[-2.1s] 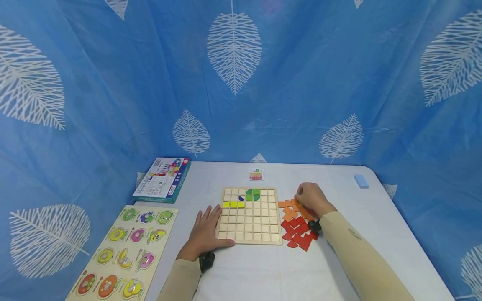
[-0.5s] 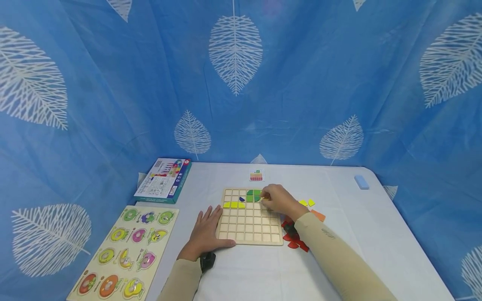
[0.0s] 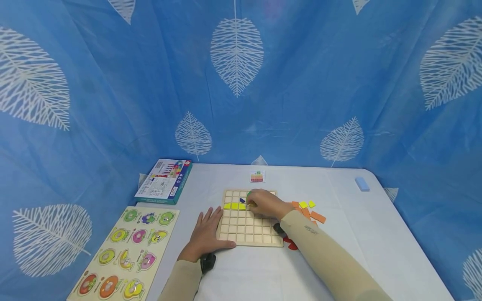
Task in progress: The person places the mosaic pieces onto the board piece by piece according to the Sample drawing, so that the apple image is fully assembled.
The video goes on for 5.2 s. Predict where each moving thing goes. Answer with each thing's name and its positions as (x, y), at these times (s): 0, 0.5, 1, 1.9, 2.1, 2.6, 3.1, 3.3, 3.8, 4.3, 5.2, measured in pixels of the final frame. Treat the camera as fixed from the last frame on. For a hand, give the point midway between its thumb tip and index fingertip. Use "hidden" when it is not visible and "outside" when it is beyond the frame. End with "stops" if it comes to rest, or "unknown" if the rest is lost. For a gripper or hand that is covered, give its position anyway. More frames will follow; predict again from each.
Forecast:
yellow mosaic tile: (304, 204) (304, 204) (304, 204) (304, 204) (304, 204) (304, 204) (304, 204) (304, 204) (303, 206) (302, 205) (290, 200)
right hand: (249, 208) (247, 208) (248, 208) (250, 208) (251, 208) (262, 201) (300, 191) (303, 201) (306, 207) (305, 206) (291, 202)

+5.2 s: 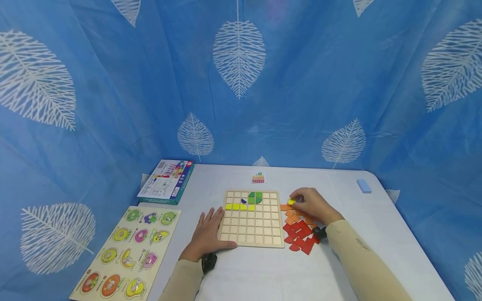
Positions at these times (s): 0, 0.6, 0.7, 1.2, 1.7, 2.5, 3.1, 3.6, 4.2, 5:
yellow mosaic tile: (291, 201) (268, 204) (264, 205) (258, 208) stops
yellow quarter-circle mosaic tile: (312, 206) (312, 206) (312, 206) (312, 206) (312, 206) (312, 206) (312, 206) (312, 206) (316, 206) (294, 200)
right hand: (292, 203) (270, 205) (266, 206) (259, 209) (259, 209) (278, 197) (313, 207) (314, 210) (317, 210) (297, 200)

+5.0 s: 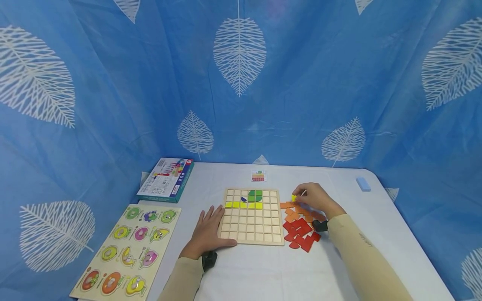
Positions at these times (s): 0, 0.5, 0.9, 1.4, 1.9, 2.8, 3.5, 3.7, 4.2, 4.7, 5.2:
yellow quarter-circle mosaic tile: (294, 198) (275, 202) (267, 204) stops
right hand: (296, 199) (277, 202) (268, 205) (267, 206) (264, 207) (270, 205) (298, 198) (297, 202) (290, 206) (290, 204) (287, 199)

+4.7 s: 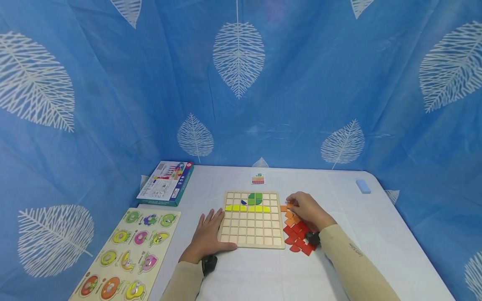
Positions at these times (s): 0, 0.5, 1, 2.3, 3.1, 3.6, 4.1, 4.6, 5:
orange square mosaic tile: (290, 206) (288, 201) (268, 202) (228, 214) stops
right hand: (290, 206) (287, 201) (267, 202) (228, 215) (233, 215) (262, 206) (286, 208) stops

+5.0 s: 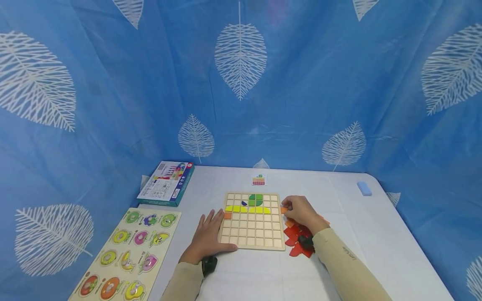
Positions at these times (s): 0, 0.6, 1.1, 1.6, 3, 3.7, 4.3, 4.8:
orange square mosaic tile: (284, 210) (282, 206) (261, 210) (245, 214) (235, 216) stops
right hand: (285, 211) (283, 208) (261, 211) (244, 215) (238, 216) (283, 204) (292, 215) (291, 218)

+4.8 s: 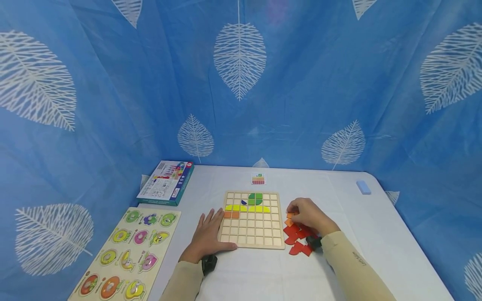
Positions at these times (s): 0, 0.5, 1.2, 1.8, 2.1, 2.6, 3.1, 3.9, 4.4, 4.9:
orange square mosaic tile: (290, 216) (289, 215) (284, 210) (259, 210) (247, 215) (242, 215) stops
right hand: (291, 217) (289, 217) (284, 213) (259, 211) (247, 216) (244, 217) (248, 214) (288, 205) (296, 214) (296, 216)

